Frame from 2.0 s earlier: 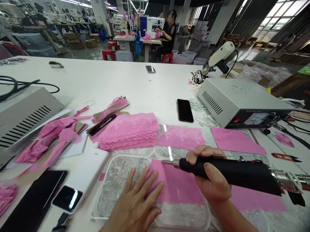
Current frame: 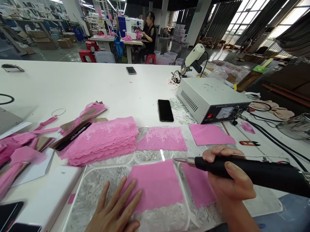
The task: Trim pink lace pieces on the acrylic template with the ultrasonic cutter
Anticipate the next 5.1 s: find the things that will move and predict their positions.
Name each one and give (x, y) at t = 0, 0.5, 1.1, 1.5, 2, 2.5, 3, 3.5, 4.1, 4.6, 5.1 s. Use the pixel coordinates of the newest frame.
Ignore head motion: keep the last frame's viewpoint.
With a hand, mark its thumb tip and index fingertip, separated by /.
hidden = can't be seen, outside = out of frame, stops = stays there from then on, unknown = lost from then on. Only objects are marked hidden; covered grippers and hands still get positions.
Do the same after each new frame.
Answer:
black ultrasonic cutter: (249, 172) (246, 172) (245, 171) (239, 171) (224, 171) (239, 174) (258, 186) (264, 187) (271, 198) (296, 181) (277, 171)
left hand: (133, 211)/(143, 193) (134, 210)/(142, 193) (133, 210)/(143, 194) (133, 211)/(142, 193) (135, 214)/(142, 195) (134, 214)/(141, 195) (135, 214)/(143, 194) (135, 213)/(143, 194) (134, 213)/(142, 194) (158, 211)/(171, 199) (201, 213)/(202, 196)
right hand: (225, 163)/(223, 156) (223, 163)/(221, 156) (222, 164)/(218, 156) (215, 162)/(215, 157) (203, 163)/(201, 158) (216, 167)/(212, 160) (233, 176)/(227, 167) (237, 177)/(232, 170) (243, 187)/(237, 179) (264, 171)/(258, 164) (250, 164)/(245, 158)

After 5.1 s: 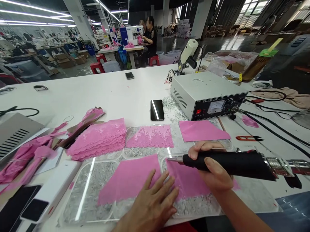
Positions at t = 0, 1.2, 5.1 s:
black ultrasonic cutter: (229, 163) (305, 173) outside
right hand: (208, 157)/(205, 151) (272, 163)/(269, 155) outside

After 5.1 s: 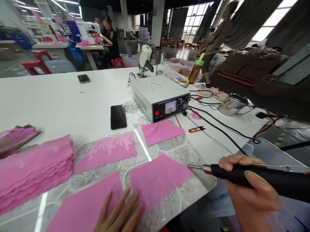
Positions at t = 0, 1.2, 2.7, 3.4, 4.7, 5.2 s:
black ultrasonic cutter: (259, 179) (217, 158) (192, 168) (196, 180) (207, 188) (185, 188)
left hand: (138, 224)/(143, 205) (143, 230)/(141, 206) outside/(139, 215) outside/(140, 220) (115, 214)/(124, 209) (118, 231)/(123, 215)
right hand: (247, 171)/(243, 165) (190, 158)/(188, 152) (163, 176)/(159, 168) (171, 189)/(165, 181) (207, 196)/(200, 186) (165, 198)/(161, 190)

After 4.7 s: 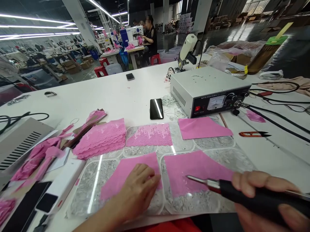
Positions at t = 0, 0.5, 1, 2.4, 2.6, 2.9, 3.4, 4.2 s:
black ultrasonic cutter: (262, 201) (217, 186) (214, 182) outside outside outside (258, 185) (258, 185)
pink lace piece: (128, 171) (128, 171) (128, 171) (128, 171) (128, 171) (128, 171) (128, 171) (119, 187)
pink lace piece: (194, 170) (194, 170) (194, 170) (194, 170) (194, 170) (193, 176) (161, 163) (142, 174)
left hand: (156, 179)/(162, 179) (156, 192)/(160, 184) (156, 191)/(160, 184) (177, 169)/(182, 172) (209, 166)/(209, 170) (231, 174)/(228, 172) (133, 161)/(130, 164) (105, 188)/(102, 195)
right hand: (265, 201)/(255, 189) (208, 182)/(203, 174) (203, 178)/(200, 172) outside outside unknown

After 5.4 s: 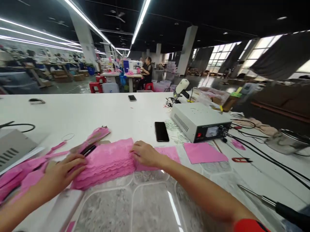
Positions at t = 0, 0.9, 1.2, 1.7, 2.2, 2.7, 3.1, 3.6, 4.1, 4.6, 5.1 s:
pink lace piece: (167, 155) (162, 158) (162, 160) (161, 162) (168, 162) (155, 166) (160, 165) (180, 158) (191, 161) (212, 176) (221, 196)
left hand: (87, 163)/(89, 164) (147, 172)/(145, 170) (148, 171)/(145, 171) (148, 167)/(145, 166) (144, 171)/(144, 176) (138, 189)/(149, 182) (138, 181)/(143, 180) (137, 176)/(138, 181) (193, 190)/(180, 176) (194, 175)/(192, 175) (196, 194)/(198, 195)
right hand: (136, 152)/(133, 153) (174, 165)/(173, 169) (175, 164)/(177, 169) (175, 163)/(179, 168) (155, 176)/(151, 171) (159, 161)/(157, 164) (164, 157)/(163, 160) (185, 146)/(185, 151) (205, 150)/(205, 151) (248, 182)/(244, 178) (258, 212)/(248, 207)

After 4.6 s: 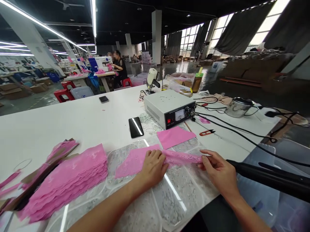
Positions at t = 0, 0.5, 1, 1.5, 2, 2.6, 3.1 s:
pink lace piece: (182, 157) (190, 172) (195, 177) (200, 174) stops
pink lace piece: (133, 161) (133, 161) (150, 170) (145, 173) (150, 167) stops
left hand: (165, 163)/(164, 162) (166, 180)/(168, 180) (147, 167)/(152, 163) (116, 182)/(116, 182) (116, 180)/(113, 187) (117, 183)/(116, 183) (120, 179)/(119, 181)
right hand: (201, 155)/(199, 152) (212, 176)/(207, 174) (216, 181)/(213, 176) (159, 178)/(156, 184) (129, 184)/(126, 190) (118, 189)/(119, 193) (117, 186)/(119, 194)

